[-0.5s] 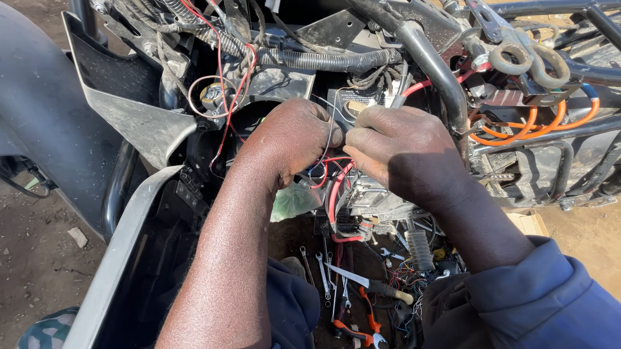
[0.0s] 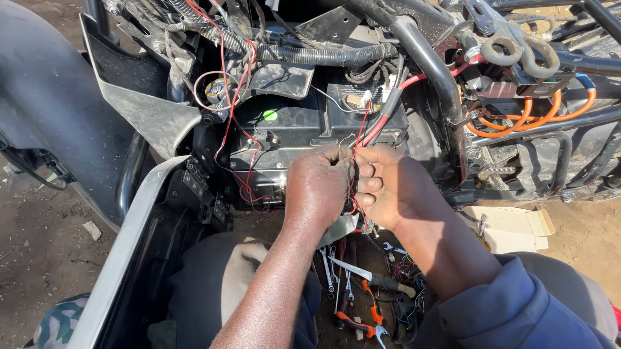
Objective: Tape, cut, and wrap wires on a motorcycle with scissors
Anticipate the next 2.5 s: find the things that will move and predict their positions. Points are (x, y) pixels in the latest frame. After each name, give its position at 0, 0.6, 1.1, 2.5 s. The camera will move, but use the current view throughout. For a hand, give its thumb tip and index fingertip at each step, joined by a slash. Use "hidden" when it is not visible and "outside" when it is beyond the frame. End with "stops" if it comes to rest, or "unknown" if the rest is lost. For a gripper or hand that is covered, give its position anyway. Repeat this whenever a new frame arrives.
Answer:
right hand: (357, 155)/(359, 159) (369, 147)/(370, 146) (382, 157)/(375, 159) (370, 157)/(362, 151)

